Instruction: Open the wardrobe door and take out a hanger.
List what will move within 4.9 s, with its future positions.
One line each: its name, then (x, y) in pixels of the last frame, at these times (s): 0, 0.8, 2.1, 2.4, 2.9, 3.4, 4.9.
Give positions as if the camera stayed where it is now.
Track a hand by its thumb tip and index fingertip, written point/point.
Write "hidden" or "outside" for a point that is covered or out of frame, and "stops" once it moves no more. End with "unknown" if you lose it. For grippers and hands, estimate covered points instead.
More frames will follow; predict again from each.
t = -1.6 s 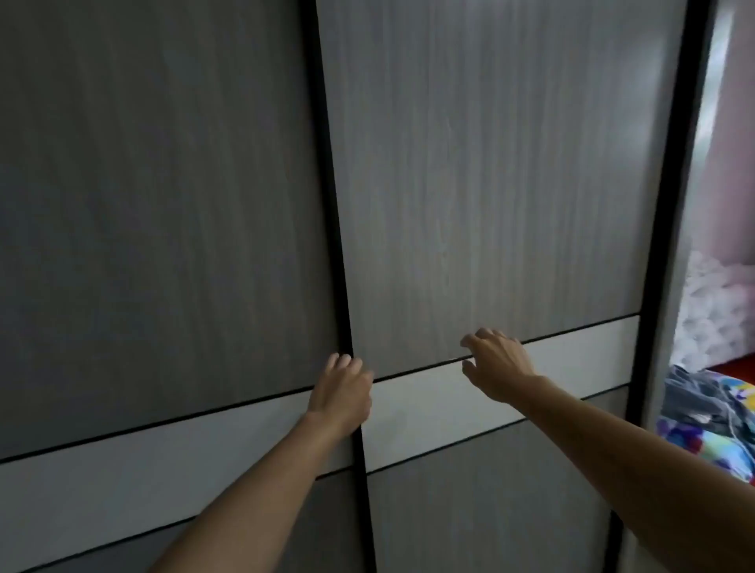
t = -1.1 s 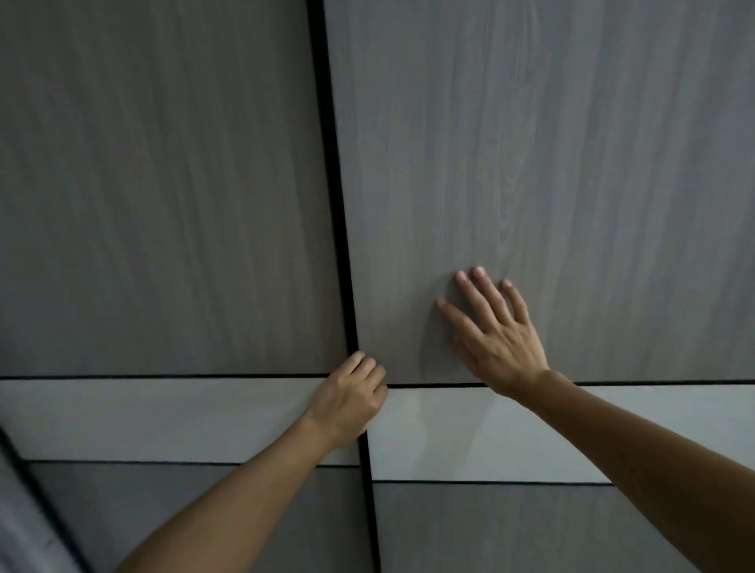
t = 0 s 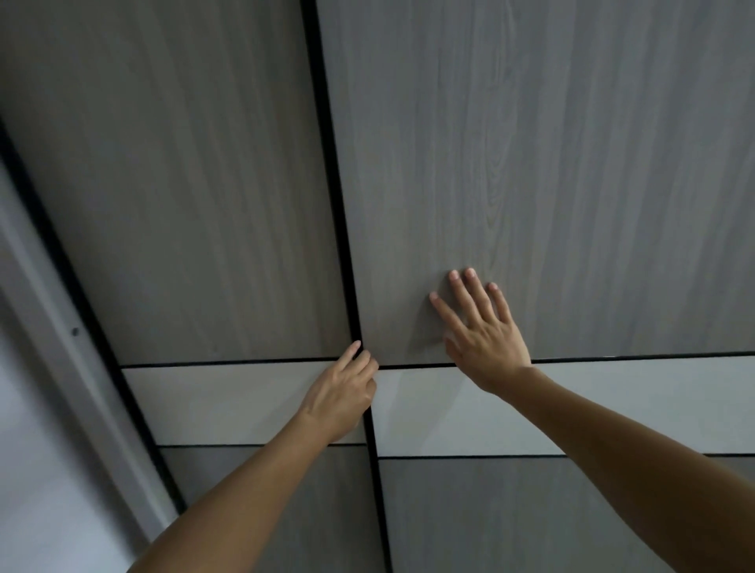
grey sliding wardrobe door: (560, 284) (329, 284) (316, 288) (394, 262) (445, 220) (445, 220) hidden
left hand: (352, 394)/(354, 385) (180, 379)/(183, 386) (379, 416)/(384, 413) (577, 447)/(570, 439) (660, 369)/(650, 365) (645, 328)/(630, 325) outside
right hand: (451, 334)/(440, 289) (258, 342)/(245, 314) (553, 430)/(559, 420) outside outside (747, 225)/outside unknown

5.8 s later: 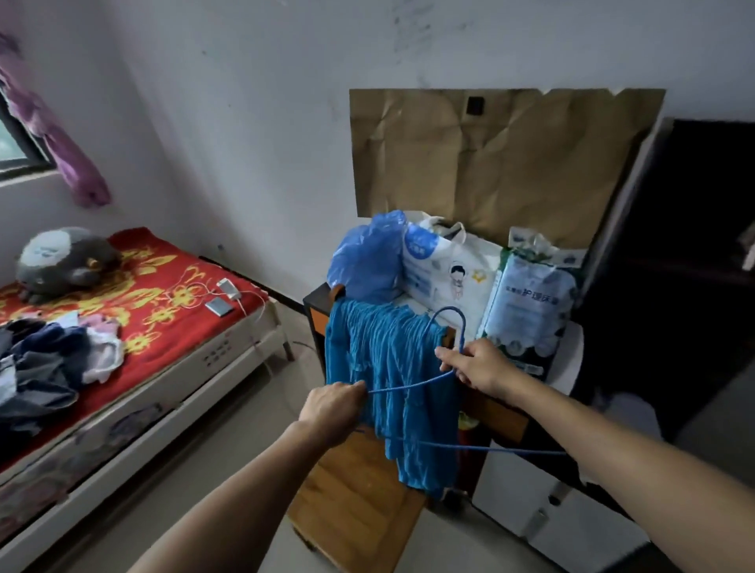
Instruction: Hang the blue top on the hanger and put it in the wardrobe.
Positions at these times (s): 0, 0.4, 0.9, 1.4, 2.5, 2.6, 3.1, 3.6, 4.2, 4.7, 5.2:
blue wire hanger: (454, 408) (463, 290) (439, 276) (404, 278) (339, 215) (342, 211) (317, 215) (315, 244) (288, 258) (304, 253) (284, 250)
blue top: (395, 372) (395, 372) (402, 368) (385, 351) (333, 328) (325, 324) (334, 331) (320, 346) (288, 372) (284, 376) (291, 362)
left hand: (366, 393)/(361, 396) (345, 326)/(343, 311) (396, 312)/(379, 301) (342, 286)/(344, 288) (278, 283)/(280, 286) (250, 280)/(262, 272) (310, 312)/(303, 323) (214, 297)/(212, 311) (116, 352)/(130, 344) (135, 365)/(135, 364) (160, 320)/(148, 314)
right hand: (434, 351)/(445, 375) (460, 257)/(469, 278) (423, 251)/(426, 262) (376, 267)/(383, 267) (327, 216)/(313, 217) (328, 211)/(331, 211) (293, 208)/(293, 222) (300, 231)/(313, 241) (280, 257)/(266, 258) (275, 262)/(267, 259) (268, 236)/(257, 236)

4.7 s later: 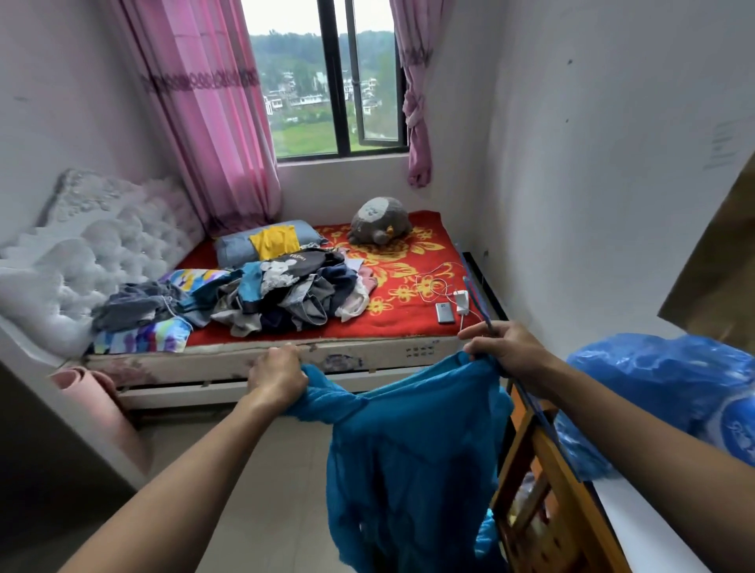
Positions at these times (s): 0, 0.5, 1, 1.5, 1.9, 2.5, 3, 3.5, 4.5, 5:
blue wire hanger: (507, 360) (479, 347) (491, 326) (563, 360) (495, 347) (447, 334) (406, 291) (385, 294) (282, 350) (151, 395)
blue top: (413, 461) (424, 463) (464, 437) (401, 443) (373, 445) (374, 434) (374, 452) (344, 457) (306, 443) (211, 514)
left hand: (296, 370)/(300, 367) (330, 345)/(328, 333) (438, 349)/(441, 348) (388, 306)/(396, 308) (381, 301)/(379, 312) (361, 299)/(353, 314) (330, 313)/(340, 310) (330, 313)/(288, 331) (197, 379)/(156, 411) (65, 456)/outside
right hand: (464, 351)/(459, 341) (469, 322)/(459, 314) (476, 289)/(464, 283) (577, 302)/(568, 318) (503, 290)/(496, 307) (454, 276)/(451, 299) (423, 375)/(437, 385) (386, 380)/(386, 383) (380, 293)/(366, 291) (305, 321)/(295, 315)

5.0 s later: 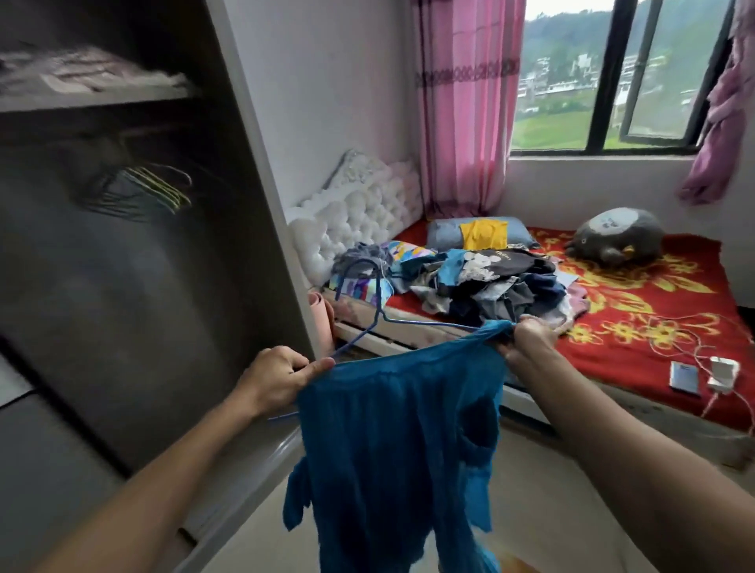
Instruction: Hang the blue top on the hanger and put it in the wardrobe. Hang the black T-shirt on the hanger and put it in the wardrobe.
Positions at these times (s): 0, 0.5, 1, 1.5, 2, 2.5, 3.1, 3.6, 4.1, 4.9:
blue wire hanger: (383, 340) (259, 353) (99, 364) (71, 327) (110, 253) (58, 204) outside outside outside outside
blue top: (399, 455) (303, 453) (204, 428) (151, 404) (166, 330) (112, 280) (26, 262) (29, 273) (18, 256) (18, 256)
blue wire hanger: hidden (136, 187) (136, 187) (136, 187) (136, 187) (136, 187) (136, 187) (136, 187) (134, 202) (166, 207)
left hand: (335, 359)/(291, 390) (217, 379)/(168, 412) (125, 339)/(107, 373) (107, 316)/(86, 339) (94, 304)/(80, 316) (31, 253)/(17, 244) outside outside (74, 231)/(63, 238) (128, 258)/(121, 261)
right hand: (517, 327)/(510, 316) (380, 312)/(374, 304) (293, 312)/(292, 298) (162, 315)/(186, 325) (177, 242)/(205, 255) (89, 207)/(98, 208) outside outside (112, 180)/(110, 170) (156, 177)/(171, 180)

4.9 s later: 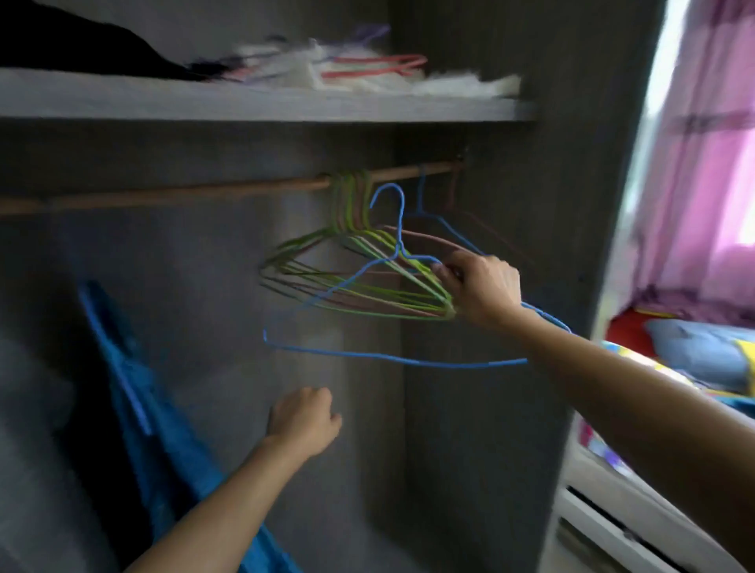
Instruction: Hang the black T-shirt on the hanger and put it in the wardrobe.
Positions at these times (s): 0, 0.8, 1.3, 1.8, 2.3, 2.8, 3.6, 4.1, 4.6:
blue wire hanger: (407, 307) outside outside outside outside outside stops
left hand: (340, 409)/(324, 407) outside outside outside outside outside outside outside outside
right hand: (435, 265)/(450, 271) outside outside outside outside outside outside outside outside

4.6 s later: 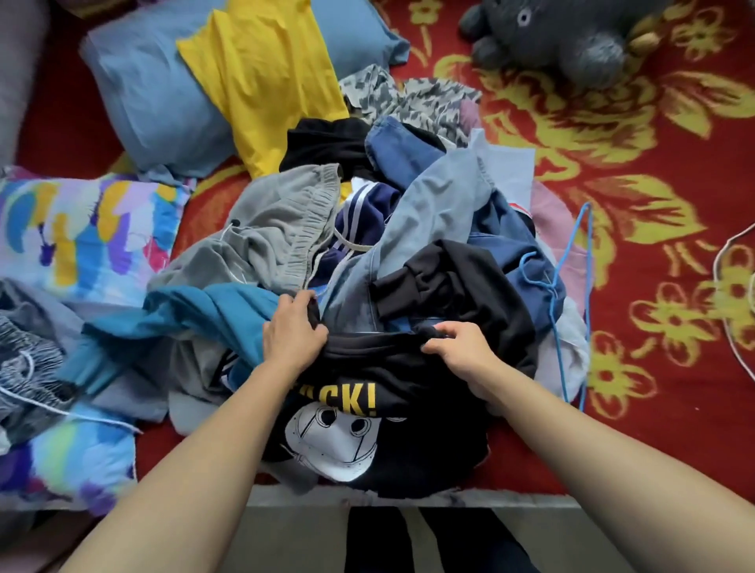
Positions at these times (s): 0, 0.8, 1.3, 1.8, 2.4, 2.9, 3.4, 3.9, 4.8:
blue wire hanger: (569, 301) (569, 301) (569, 301) (569, 301) (583, 305) (564, 247) (467, 296) (332, 308) (219, 405)
black printed T-shirt with teal sleeve: (377, 390) (339, 452) (342, 467) (379, 398) (399, 375) (384, 376) (384, 399) (354, 413) (362, 439)
left hand: (320, 325)/(311, 294) (187, 461)/(165, 474) (182, 365)/(152, 387) (266, 318)/(303, 297) (359, 290)/(350, 294) (325, 265)/(334, 268) (315, 275)/(327, 279) (257, 261)/(255, 292) (210, 346)/(183, 381)
right hand: (421, 351)/(418, 340) (401, 454)/(442, 452) (460, 504)/(499, 529) (524, 384)/(517, 382) (533, 306)/(545, 302) (583, 208)/(580, 225) (454, 246)/(472, 276) (426, 294)/(421, 298) (398, 339)/(394, 339)

